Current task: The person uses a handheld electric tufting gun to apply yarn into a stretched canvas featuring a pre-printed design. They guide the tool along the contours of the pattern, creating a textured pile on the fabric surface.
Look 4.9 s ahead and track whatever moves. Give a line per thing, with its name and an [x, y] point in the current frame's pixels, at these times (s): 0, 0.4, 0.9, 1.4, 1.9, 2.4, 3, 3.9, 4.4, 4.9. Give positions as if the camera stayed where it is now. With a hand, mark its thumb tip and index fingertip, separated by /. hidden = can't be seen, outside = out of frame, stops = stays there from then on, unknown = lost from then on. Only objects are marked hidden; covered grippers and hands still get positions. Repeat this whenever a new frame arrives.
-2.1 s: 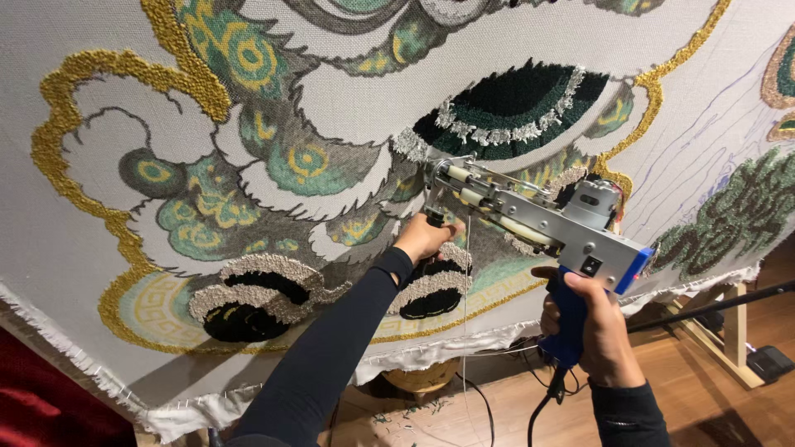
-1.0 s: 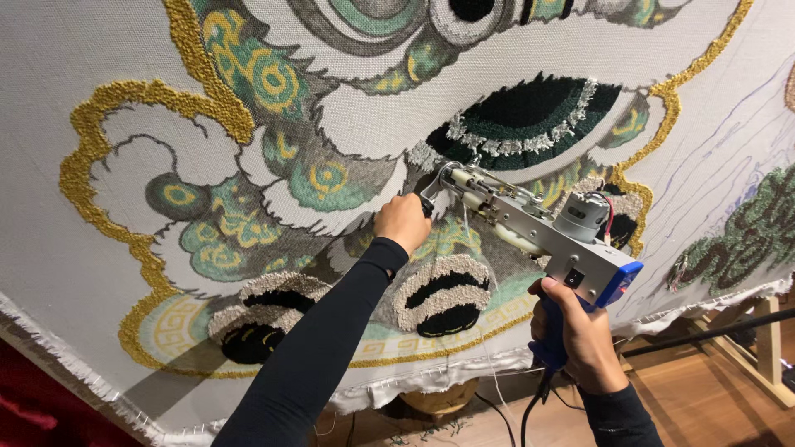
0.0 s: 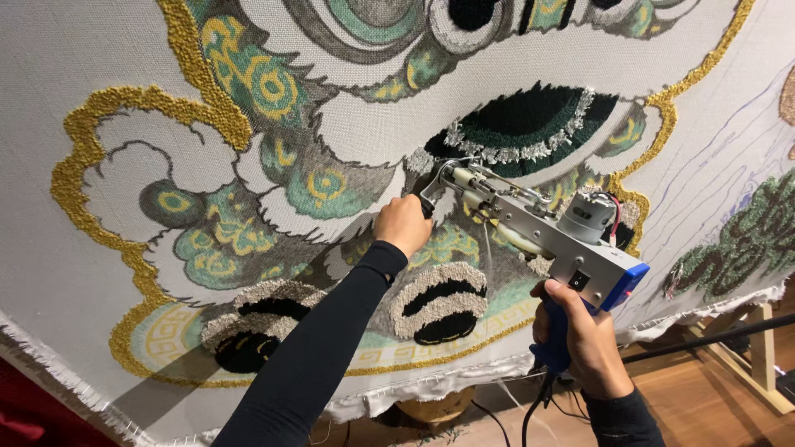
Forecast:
silver and blue tufting gun: [549, 240] [551, 240] [587, 251] [628, 272] [597, 273] [591, 270] [586, 268] [549, 247] [545, 242] [547, 240]
white yarn strand: [488, 248] [488, 248] [478, 314] [510, 334] [493, 337] [480, 335] [479, 332] [485, 256] stops
left hand: [428, 220]/[416, 219] [432, 222]/[420, 220] [494, 235]/[488, 225] [516, 254]/[514, 260] [489, 268]/[502, 268] [489, 263]/[493, 268] [486, 265]/[485, 268] [420, 241]/[415, 244] [420, 236]/[411, 235] [421, 230]/[412, 228]
right hand: [551, 285]/[539, 297] [553, 285]/[540, 299] [605, 302]/[589, 322] [664, 332]/[610, 318] [629, 326]/[584, 322] [619, 323]/[575, 322] [614, 321]/[573, 317] [559, 292]/[546, 300] [550, 286]/[533, 294] [554, 286]/[537, 298]

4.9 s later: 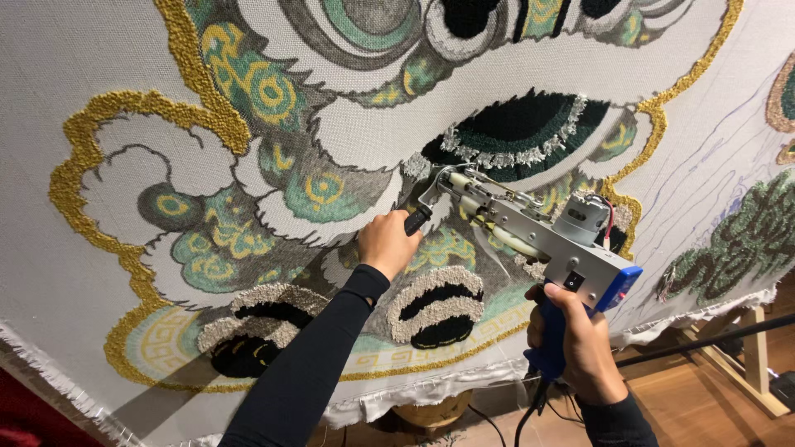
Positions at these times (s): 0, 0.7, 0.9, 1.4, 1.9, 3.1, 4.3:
silver and blue tufting gun: [544, 242] [548, 241] [552, 245] [598, 267] [613, 283] [571, 263] [540, 249]
white yarn strand: [499, 263] [499, 263] [493, 289] [484, 333] [499, 346] [469, 334] [495, 304]
left hand: [419, 232]/[410, 231] [423, 231]/[413, 233] [430, 237]/[420, 236] [497, 253]/[505, 254] [503, 266]/[510, 263] [478, 267]/[479, 262] [433, 236]/[424, 245]
right hand: [551, 288]/[535, 300] [557, 285]/[537, 299] [560, 291]/[533, 296] [626, 329]/[577, 322] [647, 346]/[591, 336] [591, 315]/[552, 313] [548, 294]/[535, 307]

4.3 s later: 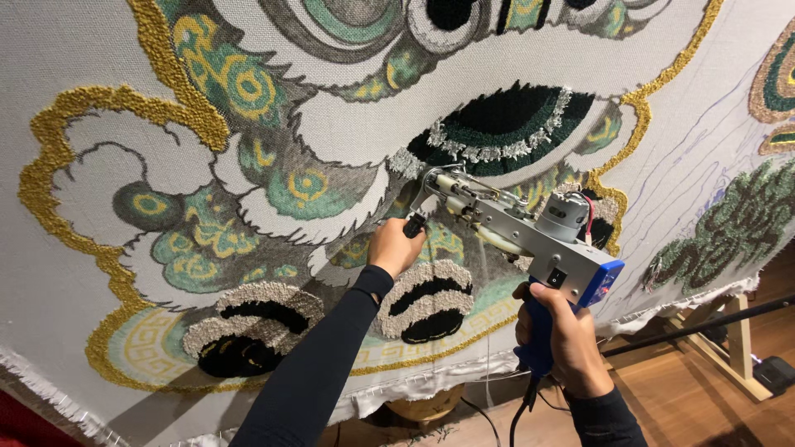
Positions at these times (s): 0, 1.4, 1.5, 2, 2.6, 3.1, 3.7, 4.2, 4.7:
silver and blue tufting gun: [528, 242] [557, 242] [571, 246] [597, 268] [575, 268] [557, 252] [529, 248] [533, 244] [534, 239]
white yarn strand: [484, 298] [462, 315] [463, 316] [484, 331] [466, 333] [462, 324] [497, 281] stops
left hand: [423, 231]/[414, 240] [468, 231]/[459, 216] [476, 239]/[472, 226] [492, 258]/[492, 265] [479, 268]/[479, 268] [469, 254]/[470, 255] [423, 232]/[409, 236] [426, 227]/[409, 231] [426, 221]/[411, 223]
right hand: [536, 287]/[524, 300] [575, 296]/[537, 292] [595, 301]/[556, 297] [633, 326]/[576, 314] [609, 322]/[556, 317] [579, 299]/[548, 312] [538, 296]/[530, 304] [541, 290]/[529, 297] [542, 286]/[527, 294]

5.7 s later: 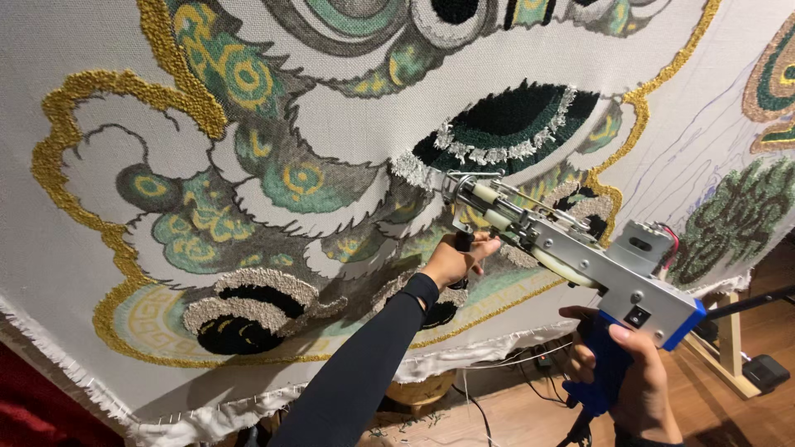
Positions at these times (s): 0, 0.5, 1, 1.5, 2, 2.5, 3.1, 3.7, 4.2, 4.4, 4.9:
silver and blue tufting gun: [588, 267] [605, 276] [574, 270] [566, 268] [568, 269] [568, 270] [557, 260] [533, 244] stops
white yarn strand: [471, 323] [483, 330] [461, 334] [457, 328] [456, 325] [458, 323] [455, 316] [445, 307] [471, 261] stops
left hand: [493, 246]/[489, 245] [497, 251]/[498, 246] [473, 267]/[470, 275] [471, 263]/[470, 269] [476, 264]/[474, 263] [477, 264]/[475, 262] [470, 255]/[469, 253] [453, 244]/[445, 250] [400, 229]/[394, 223] [400, 226]/[394, 218] [399, 218]/[392, 215]
right hand: [617, 331]/[567, 312] [640, 347]/[578, 322] [603, 328]/[553, 320] [593, 321]/[545, 314] [595, 323]/[546, 316] [598, 325]/[549, 319] [579, 311]/[536, 306] [547, 293]/[520, 290] [542, 300]/[520, 299] [540, 299]/[518, 304] [536, 294]/[511, 295]

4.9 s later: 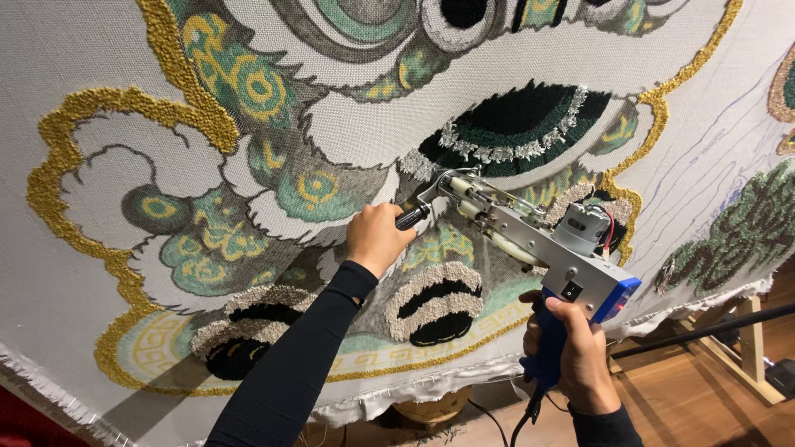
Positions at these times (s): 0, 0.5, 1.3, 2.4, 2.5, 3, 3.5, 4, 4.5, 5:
silver and blue tufting gun: [543, 251] [544, 246] [555, 247] [640, 263] [651, 263] [640, 256] [606, 283] [601, 284] [585, 282] [586, 278]
white yarn strand: [487, 286] [487, 286] [487, 286] [603, 297] [620, 292] [627, 311] [558, 348] [542, 340] [507, 335] [515, 318]
left hand: [410, 228]/[403, 224] [410, 225]/[404, 219] [425, 237]/[415, 232] [534, 250]/[537, 264] [541, 253]/[544, 262] [529, 264]/[536, 252] [500, 288]/[510, 277] [504, 293]/[508, 293] [491, 304]/[493, 311] [484, 285]/[496, 280]
right hand: [554, 303]/[527, 303] [554, 299]/[527, 300] [565, 304]/[537, 300] [674, 307]/[645, 317] [693, 304]/[657, 306] [687, 289]/[659, 304] [650, 313]/[633, 326] [649, 316]/[629, 331] [636, 314]/[616, 331] [680, 327]/[622, 317]

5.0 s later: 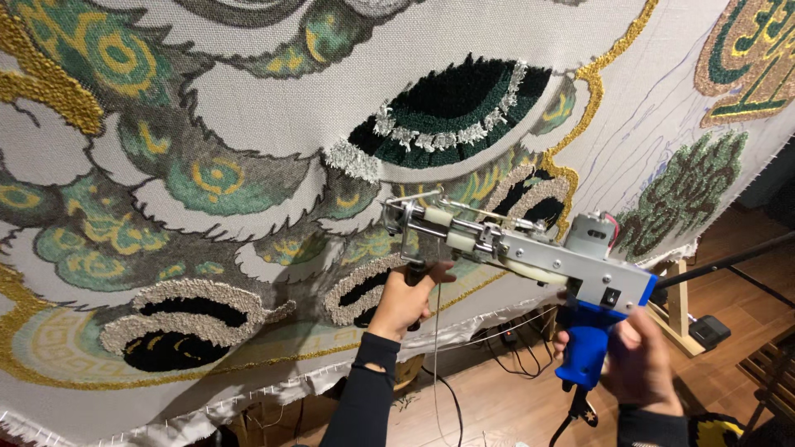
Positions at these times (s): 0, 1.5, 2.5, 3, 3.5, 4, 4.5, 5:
silver and blue tufting gun: [543, 260] [489, 218] [494, 189] [478, 201] [482, 204] [534, 220] [590, 232] [582, 245]
white yarn strand: [436, 341] [619, 132] [374, 356] [389, 355] [392, 348] [404, 352] [491, 374] [491, 374]
left hand: [437, 271]/[449, 265] [379, 243]/[393, 241] [394, 237]/[407, 232] [386, 247]/[398, 241] [388, 252]/[400, 245] [424, 253]/[427, 238] [286, 224]/[363, 194] [301, 249]/[355, 181]

